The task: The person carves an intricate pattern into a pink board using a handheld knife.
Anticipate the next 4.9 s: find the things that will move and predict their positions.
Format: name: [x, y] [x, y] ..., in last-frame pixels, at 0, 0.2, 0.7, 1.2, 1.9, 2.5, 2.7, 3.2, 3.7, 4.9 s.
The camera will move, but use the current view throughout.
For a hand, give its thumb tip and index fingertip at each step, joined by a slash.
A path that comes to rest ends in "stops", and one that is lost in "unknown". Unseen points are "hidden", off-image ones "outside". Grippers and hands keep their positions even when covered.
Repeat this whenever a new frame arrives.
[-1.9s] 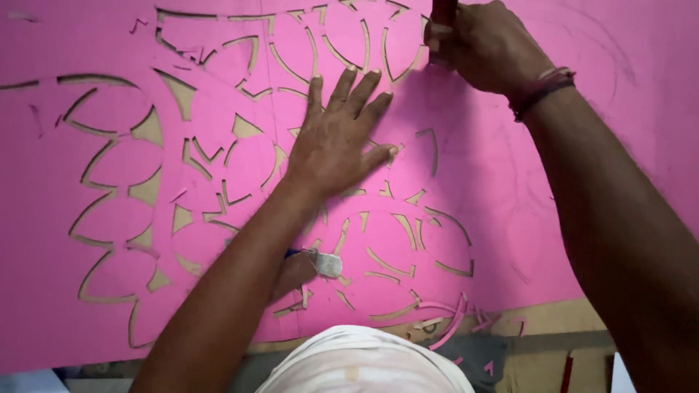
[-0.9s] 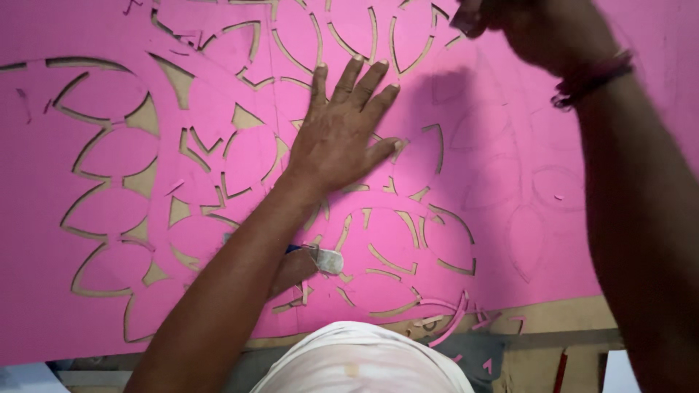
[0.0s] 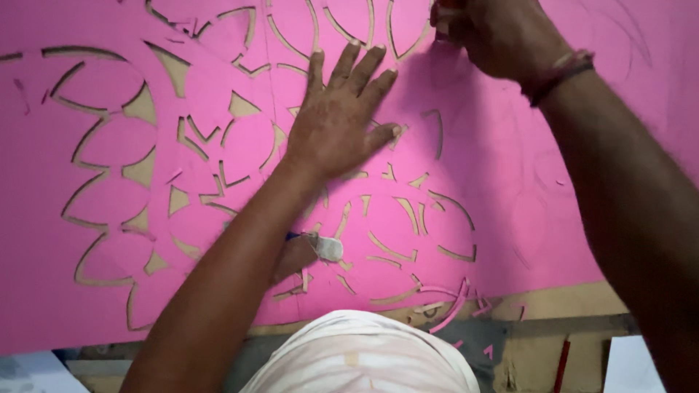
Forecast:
carving knife with red-brown handle: [448, 9] outside outside [678, 140] outside outside outside outside [689, 170] [461, 37]
left hand: [398, 132]/[390, 69] [394, 132]/[389, 68] [395, 135]/[390, 71] [388, 140]/[381, 78] [390, 137]/[383, 78] [399, 145]/[392, 82] [380, 134]/[374, 64] [390, 141]/[384, 77] [398, 135]/[388, 75] [399, 131]/[389, 71]
right hand: [447, 22]/[446, 22] [449, 13]/[448, 23] [462, 26]/[459, 34] [635, 124]/[623, 120] outside [679, 248]/[680, 245] outside [696, 266]/outside [695, 182]/outside [470, 16]/[461, 36]

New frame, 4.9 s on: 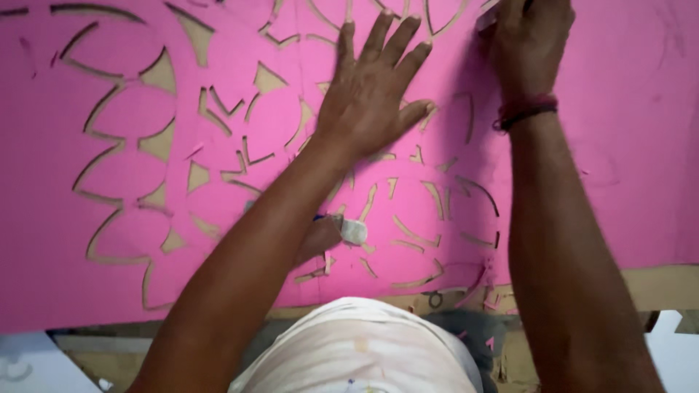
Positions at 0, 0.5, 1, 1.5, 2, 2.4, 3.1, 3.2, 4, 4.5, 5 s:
carving knife with red-brown handle: [500, 11] outside outside [524, 10] [527, 11] outside [509, 3] outside [524, 7] [505, 28] [534, 20]
right hand: outside/[501, 10] [511, 2]/outside [507, 16]/[494, 17] [497, 33]/[490, 35] [498, 41]/[490, 46] outside outside/[498, 13] [508, 10]/[497, 14] [500, 30]/[497, 32] [504, 28]/[494, 35] [498, 32]/[491, 41]

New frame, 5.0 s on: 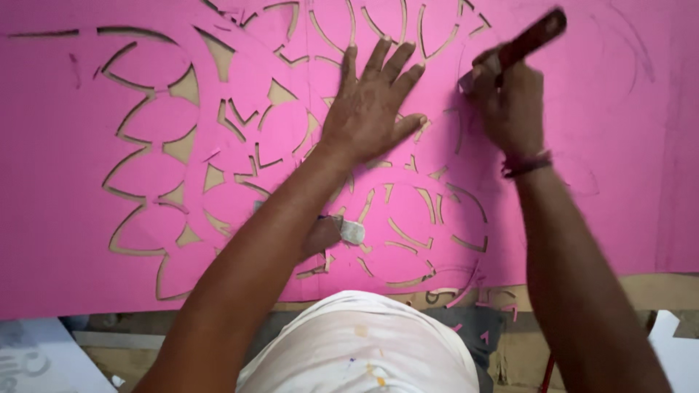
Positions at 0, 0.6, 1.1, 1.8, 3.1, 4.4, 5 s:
carving knife with red-brown handle: [516, 50] [546, 11] [533, 10] [498, 28] [507, 41] [506, 14] [504, 36]
right hand: [484, 59]/[478, 68] [502, 23]/[500, 26] [501, 25]/[500, 22] [498, 20]/[485, 35] [487, 63]/[479, 66] [496, 20]/[486, 26] [481, 54]/[475, 67]

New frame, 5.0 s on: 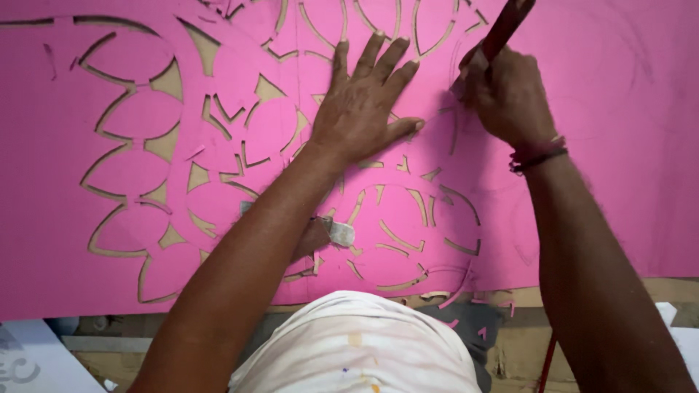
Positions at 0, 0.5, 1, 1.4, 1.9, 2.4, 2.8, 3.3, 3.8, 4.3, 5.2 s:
carving knife with red-brown handle: [496, 39] [561, 132] [617, 211] [658, 269] [686, 295] [652, 254] [586, 183] [555, 85] [551, 91] [553, 72] [541, 81]

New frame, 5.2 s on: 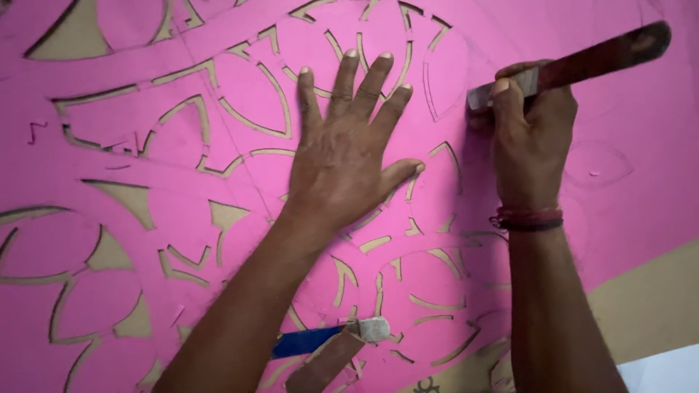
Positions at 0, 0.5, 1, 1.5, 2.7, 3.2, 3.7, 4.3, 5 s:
carving knife with red-brown handle: [568, 70] [556, 94] [539, 112] [535, 119] [579, 94] [580, 69] [571, 61] [546, 103] [528, 122]
left hand: [421, 169]/[403, 86] [413, 154]/[403, 89] [410, 152]/[403, 88] [412, 153]/[404, 88] [415, 148]/[407, 84] stops
right hand: [505, 77]/[502, 78] [495, 95]/[488, 95] [481, 109]/[476, 107] [477, 115]/[473, 114] [525, 87]/[520, 87] [520, 68]/[511, 73] [512, 78]/[508, 78] [488, 102]/[483, 102] [484, 117]/[480, 115]

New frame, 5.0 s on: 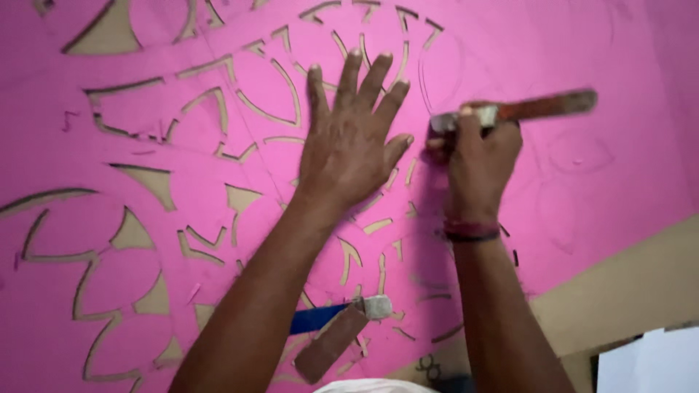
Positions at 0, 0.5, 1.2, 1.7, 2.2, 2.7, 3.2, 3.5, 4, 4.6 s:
carving knife with red-brown handle: [514, 111] [563, 46] [546, 26] [542, 30] [541, 49] [534, 65] [524, 73] [523, 78] [532, 95] [558, 36]
left hand: [413, 137]/[405, 77] [412, 134]/[407, 74] [430, 144]/[424, 62] [433, 138]/[429, 57] [430, 133]/[425, 57] [417, 110]/[425, 56] [415, 107]/[422, 57] [416, 105]/[423, 54] stops
right hand: [474, 108]/[470, 107] [508, 51]/[501, 51] [500, 38]/[497, 43] [498, 50]/[493, 44] [488, 61]/[481, 62] [477, 71]/[471, 73] [469, 79]/[467, 78] [466, 84]/[462, 81] [481, 83]/[478, 81] [503, 39]/[497, 42]

